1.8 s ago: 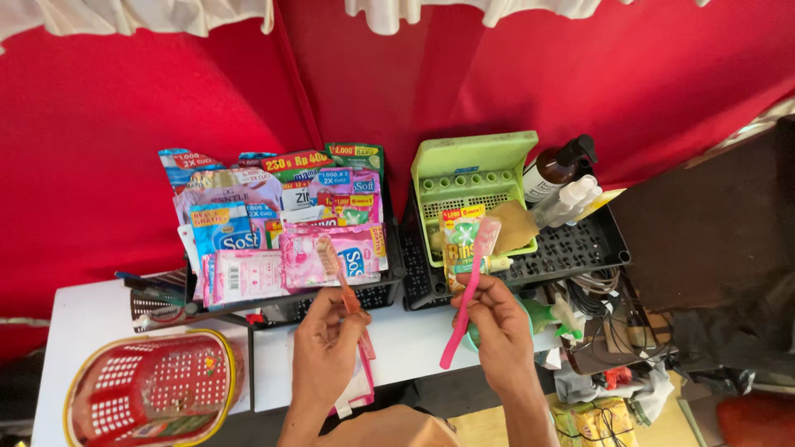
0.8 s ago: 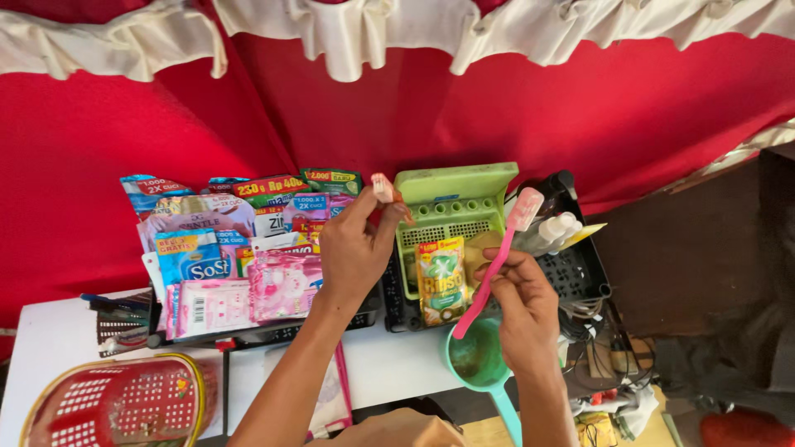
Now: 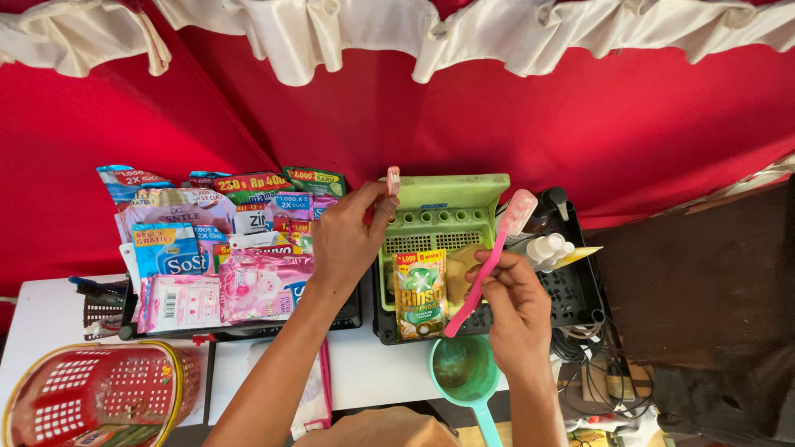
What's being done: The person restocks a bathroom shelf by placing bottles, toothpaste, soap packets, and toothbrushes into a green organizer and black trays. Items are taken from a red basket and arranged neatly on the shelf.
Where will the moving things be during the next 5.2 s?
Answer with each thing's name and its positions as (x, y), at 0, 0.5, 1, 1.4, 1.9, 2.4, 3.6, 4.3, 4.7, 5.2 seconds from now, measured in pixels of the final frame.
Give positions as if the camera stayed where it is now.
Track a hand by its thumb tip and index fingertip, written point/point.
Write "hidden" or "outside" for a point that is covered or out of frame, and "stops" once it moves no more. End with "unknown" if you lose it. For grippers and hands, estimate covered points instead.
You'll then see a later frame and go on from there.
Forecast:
pink toothbrush with head cap: (488, 264) (460, 195) (437, 195) (435, 226) (397, 235) (397, 241) (393, 248) stops
left hand: (395, 196)/(388, 191) (392, 200)/(382, 194) (389, 199)/(381, 193) (366, 223)/(360, 214) (355, 238)/(355, 231) (348, 236)/(351, 233) (277, 337)/(253, 275) (252, 432)/(223, 382) outside/(160, 404) (81, 417)/(54, 379)
right hand: (488, 278)/(482, 257) (447, 202)/(449, 192) (429, 202)/(429, 190) (438, 235)/(436, 221) (420, 235)/(411, 227) (429, 241)/(422, 230) (334, 347)/(340, 295) (301, 423)/(325, 369) (250, 445)/(273, 384) (103, 426)/(124, 383)

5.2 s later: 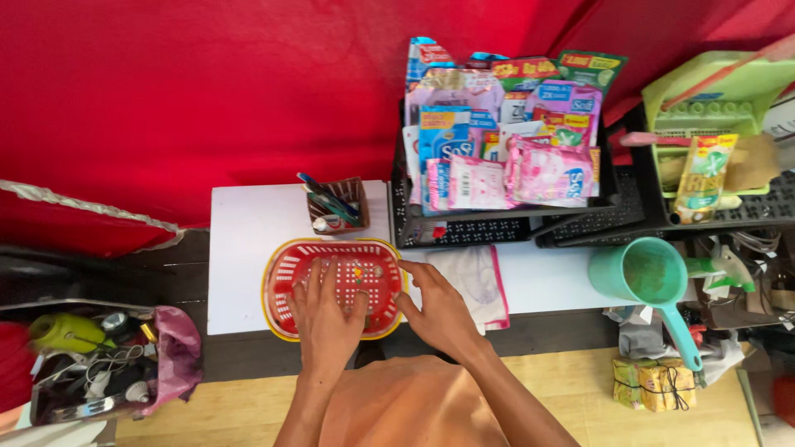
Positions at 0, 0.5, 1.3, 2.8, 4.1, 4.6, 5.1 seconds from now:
teal toothbrush: (330, 204) (330, 204) (330, 204) (333, 201) (386, 216) (502, 249) (625, 281)
clear toothbrush with black bristles: hidden hidden (337, 197) (275, 224) (339, 188) (471, 230) (606, 269)
left hand: (360, 294)/(332, 260) (313, 267)/(297, 236) (301, 256)/(293, 235) (277, 243)/(282, 241) (340, 221)/(344, 222) (481, 279)/(480, 266) (622, 315)/(615, 304)
right hand: (399, 298)/(401, 265) (345, 210)/(346, 199) (344, 199)/(345, 197) (355, 231)/(337, 216) (399, 237)/(389, 212) (503, 260)/(503, 242) (631, 286)/(611, 273)

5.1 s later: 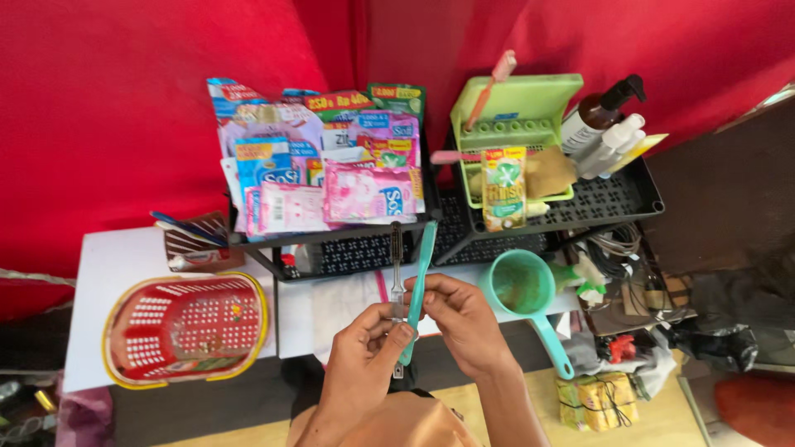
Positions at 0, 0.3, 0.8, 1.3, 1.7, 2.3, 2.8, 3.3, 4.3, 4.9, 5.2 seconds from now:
teal toothbrush: (419, 293) (449, 294) (438, 271) (508, 221) (579, 122) (515, 92) (509, 98) (509, 110) stops
clear toothbrush with black bristles: (397, 283) (432, 288) (413, 262) (387, 220) (398, 213) (426, 208) (434, 200) (476, 182) (577, 88) (541, 90) (539, 96)
left hand: (409, 327)/(412, 317) (440, 328)/(444, 319) (416, 299)/(418, 289) (396, 261)/(396, 253) (411, 245)/(409, 237) (437, 238)/(431, 231) (446, 231)/(439, 226) (481, 217)/(473, 211) (493, 188)/(474, 172) (482, 186)/(462, 172) (481, 185)/(462, 175)
right hand: (423, 297)/(410, 287) (453, 299)/(438, 293) (439, 275)/(432, 272) (505, 229)/(504, 217) (566, 132)/(566, 128) (511, 101)/(513, 96) (510, 106)/(510, 102) (537, 143)/(534, 140) (558, 98)/(556, 91) (530, 102)/(528, 97) (526, 107)/(526, 101)

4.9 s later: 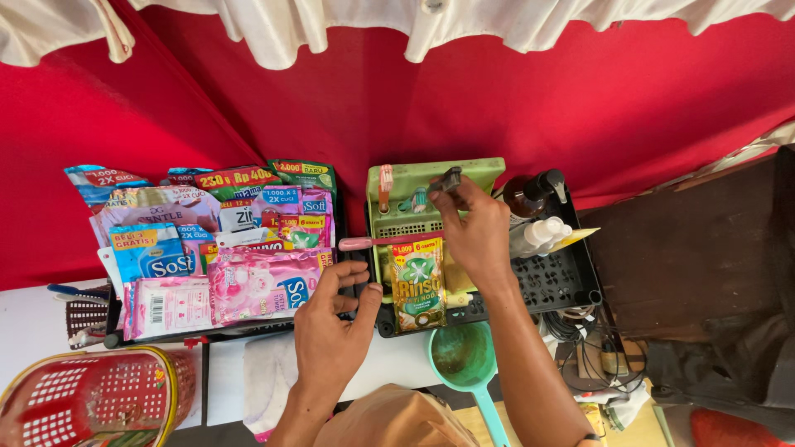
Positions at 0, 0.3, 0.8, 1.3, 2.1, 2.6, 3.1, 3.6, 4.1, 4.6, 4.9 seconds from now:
white and yellow toothbrush: hidden hidden hidden hidden hidden hidden hidden (54, 306) (104, 299) stops
dark blue toothbrush: (78, 292) (78, 292) (78, 292) (78, 292) (78, 292) (78, 292) (78, 292) (78, 292) (101, 296) stops
left hand: (377, 288)/(361, 267) (375, 288)/(361, 271) (368, 298)/(353, 279) (306, 334)/(294, 329) (260, 330)/(236, 277) (238, 337)/(217, 305) (96, 385)/(81, 373) (33, 367)/(36, 336) (61, 356)/(76, 324) (67, 356)/(79, 323) (68, 355)/(76, 322)
right hand: (437, 192)/(437, 185) (434, 195)/(437, 187) (444, 205)/(449, 195) (432, 276)/(457, 247) (274, 311)/(302, 266) (275, 334)/(294, 291) (149, 406)/(150, 391) (83, 347)/(77, 320) (116, 336)/(101, 302) (113, 337)/(116, 299) (114, 336)/(113, 297)

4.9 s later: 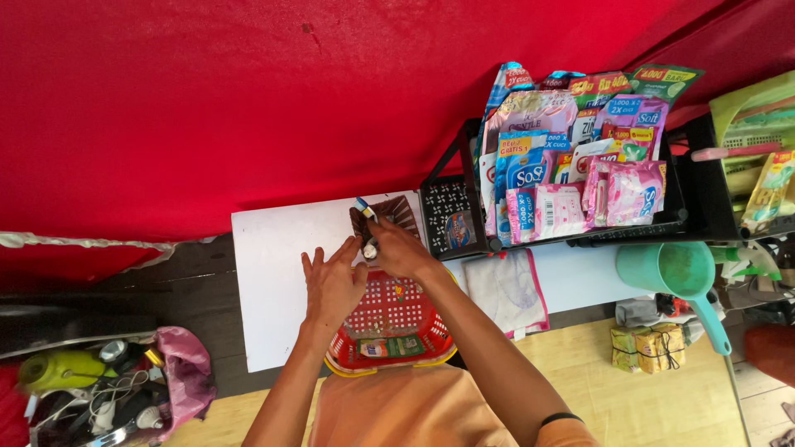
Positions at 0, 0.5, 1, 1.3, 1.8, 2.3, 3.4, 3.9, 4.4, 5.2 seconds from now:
white and yellow toothbrush: (370, 219) (393, 222) (464, 249) (547, 271) (733, 288) (780, 276) outside outside outside outside
dark blue toothbrush: (373, 216) (391, 219) (457, 235) (529, 249) (689, 264) (727, 254) (733, 222) (756, 203) (760, 190) (775, 191)
left hand: (362, 266)/(358, 238) (369, 251)/(357, 216) (448, 277)/(453, 268) (531, 299)/(530, 294) (694, 308)/(683, 308) (731, 298)/(718, 304) (741, 262)/(726, 254) (766, 243)/(747, 234) (767, 230)/(749, 222) (776, 228)/(758, 223)
right hand: (382, 252)/(370, 217) (407, 257)/(384, 219) (489, 286)/(456, 256) (583, 298)/(566, 279) (711, 291)/(697, 276) (747, 273)/(731, 267) outside outside outside outside

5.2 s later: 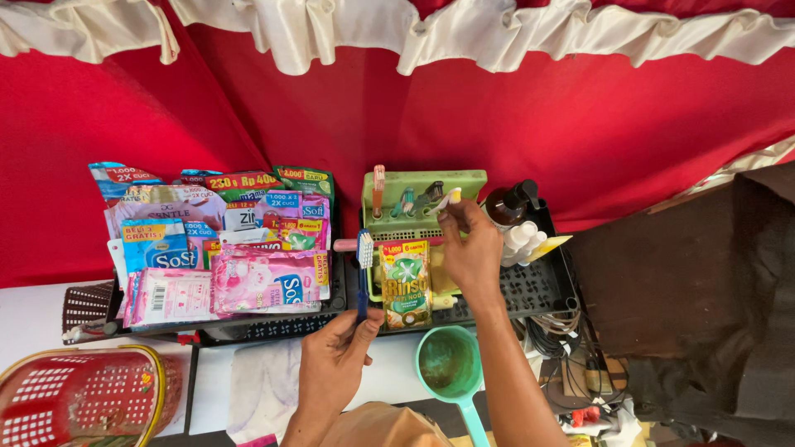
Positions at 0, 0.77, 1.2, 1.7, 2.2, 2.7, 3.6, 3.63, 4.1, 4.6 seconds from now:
dark blue toothbrush: (363, 284) (442, 286) (503, 236) (480, 203) (471, 194) stops
left hand: (374, 322)/(380, 316) (435, 321)/(431, 312) (444, 301)/(427, 273) (369, 282)/(361, 260) (368, 289)/(358, 263) (371, 292)/(366, 269) (360, 294)/(349, 268) (358, 295)/(346, 269) (289, 329)/(271, 292) (213, 364)/(190, 322)
right hand: (444, 212)/(448, 204) (438, 304)/(437, 290) (489, 250)/(488, 245) (471, 212)/(469, 206) (463, 206)/(465, 204) (464, 205)/(465, 200) (467, 244)/(483, 216) (466, 246)/(483, 219) (408, 296)/(438, 262) (316, 353)/(354, 313)

